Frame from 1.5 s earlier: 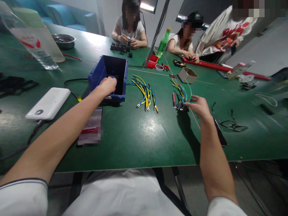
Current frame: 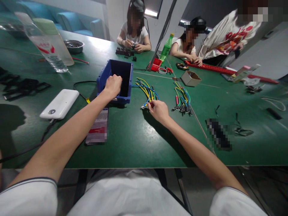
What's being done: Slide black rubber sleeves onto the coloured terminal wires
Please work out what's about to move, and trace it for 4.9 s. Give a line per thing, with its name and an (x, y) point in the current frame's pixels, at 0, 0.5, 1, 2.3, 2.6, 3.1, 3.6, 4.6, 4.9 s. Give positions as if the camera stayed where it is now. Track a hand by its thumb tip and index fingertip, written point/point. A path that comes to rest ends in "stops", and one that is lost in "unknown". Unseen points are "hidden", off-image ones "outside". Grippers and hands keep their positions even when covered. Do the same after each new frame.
blue terminal wire: (145, 89) (144, 89) (157, 85) (184, 89) (187, 94) (180, 102) (181, 105) stops
left hand: (119, 84)/(118, 83) (119, 84)/(119, 82) (120, 84)/(119, 82) (145, 124)/(148, 123) (144, 124)/(148, 125) (149, 127)/(146, 124) (147, 123)/(145, 121) (147, 124)/(146, 122) (148, 124)/(147, 123)
right hand: (148, 104)/(149, 107) (145, 101)/(149, 103) (153, 81)/(158, 84) (158, 114)/(160, 115) (158, 117)/(160, 117) (158, 116)/(164, 116) (160, 118)/(164, 117) (157, 120)/(162, 119) (156, 121)/(162, 119)

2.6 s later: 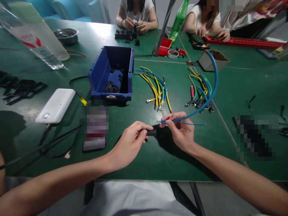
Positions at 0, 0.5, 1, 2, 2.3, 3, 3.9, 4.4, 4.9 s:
blue terminal wire: (215, 89) (201, 101) (203, 105) (202, 108) (202, 108) (200, 110) (192, 109) (189, 109) (191, 107)
black rubber sleeve: (148, 132) (147, 129) (146, 125) (147, 127) (147, 129) (148, 129) (152, 130) (149, 126) (150, 122)
left hand: (148, 131)/(154, 131) (154, 134)/(151, 128) (151, 128)/(150, 125) (152, 130)/(151, 127) (153, 131)/(152, 128) (154, 133)/(153, 130) (153, 132)/(153, 128) (152, 130)/(150, 124) (148, 126)/(152, 120)
right hand: (166, 121)/(170, 121) (167, 120)/(176, 120) (170, 123)/(175, 121) (165, 127)/(172, 124) (165, 128)/(173, 124) (162, 132)/(171, 128) (162, 130)/(166, 127) (162, 125)/(166, 123) (163, 123)/(168, 120)

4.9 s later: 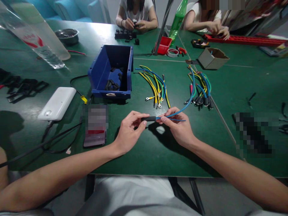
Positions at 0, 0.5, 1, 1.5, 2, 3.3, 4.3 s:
blue terminal wire: (189, 103) (190, 102) (189, 101) (187, 102) (185, 103) (183, 102) (171, 84)
black rubber sleeve: (148, 119) (151, 119) (152, 119) (152, 120) (152, 121) (152, 121) (155, 122)
left hand: (146, 122)/(150, 117) (147, 122)/(146, 117) (148, 122)/(148, 118) (149, 124)/(148, 119) (149, 124)/(149, 119) (148, 124)/(151, 120) (150, 127)/(155, 123)
right hand: (161, 119)/(167, 117) (161, 119)/(166, 117) (160, 120)/(165, 118) (159, 121)/(163, 118) (158, 121)/(163, 118) (159, 120)/(162, 118) (158, 115)/(161, 97)

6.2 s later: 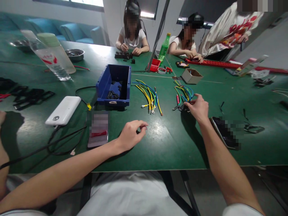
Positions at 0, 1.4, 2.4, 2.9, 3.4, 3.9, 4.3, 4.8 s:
yellow-green wire with black band: hidden hidden (140, 81) (161, 66) (168, 49) (182, 107) (180, 116) (177, 118)
black rubber sleeve: hidden hidden hidden hidden (121, 81) (142, 120) (141, 124) (143, 127)
left hand: (145, 128)/(149, 127) (124, 83)/(123, 81) (123, 78)/(121, 80) (119, 79)/(121, 75) (118, 71)/(123, 79) (147, 123)/(150, 116) (146, 126)/(147, 123) (149, 129)/(149, 127)
right hand: (185, 103)/(194, 95) (159, 109)/(158, 108) (139, 90)/(135, 87) (169, 46)/(172, 49) (169, 50)/(160, 54) (153, 116)/(154, 113) (156, 126)/(156, 123) (155, 129)/(155, 128)

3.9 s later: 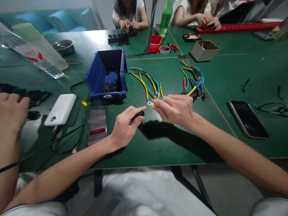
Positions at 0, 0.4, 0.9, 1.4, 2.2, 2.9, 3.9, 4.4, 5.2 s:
yellow-green wire with black band: (189, 94) (186, 105) (183, 108) (181, 110) (178, 110) (177, 111) (174, 123) (175, 126) (174, 133)
black rubber sleeve: (138, 115) (139, 119) (141, 122) (144, 124) (144, 126) (144, 123) (148, 124) (149, 120) (151, 123)
left hand: (144, 118)/(148, 109) (145, 120)/(145, 117) (148, 123)/(148, 121) (150, 126)/(151, 123) (150, 129)/(152, 125) (150, 126)/(152, 124) (150, 128)/(151, 122) (148, 126)/(153, 119) (149, 126)/(151, 123)
right hand: (151, 108)/(153, 105) (156, 119)/(156, 116) (155, 123)/(155, 121) (155, 124)/(159, 124) (154, 127)/(156, 126) (153, 124)/(157, 125) (161, 122)/(157, 124) (154, 122)/(151, 118) (149, 122)/(150, 127)

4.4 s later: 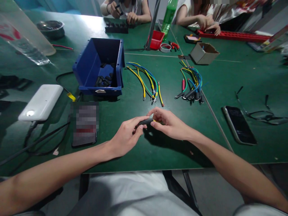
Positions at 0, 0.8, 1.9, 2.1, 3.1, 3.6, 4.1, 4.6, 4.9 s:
yellow-green wire with black band: (173, 130) (172, 138) (179, 144) (177, 146) (172, 106) (197, 108) (192, 68) (202, 61) (199, 69)
black rubber sleeve: (146, 122) (148, 125) (152, 127) (154, 130) (139, 109) (148, 121) (172, 100) (193, 83) (192, 90)
left hand: (145, 128)/(150, 121) (145, 129)/(148, 125) (147, 132)/(147, 129) (148, 134)/(147, 132) (136, 110)/(134, 112) (150, 125)/(145, 127) (106, 74)/(111, 72) (112, 84)/(113, 79) (111, 82)/(112, 80)
right hand: (151, 124)/(148, 119) (146, 125)/(147, 129) (149, 130)/(150, 134) (150, 133)/(152, 137) (147, 137)/(145, 134) (153, 120)/(151, 116) (172, 89)/(171, 91) (192, 76)/(195, 69) (192, 83)/(196, 77)

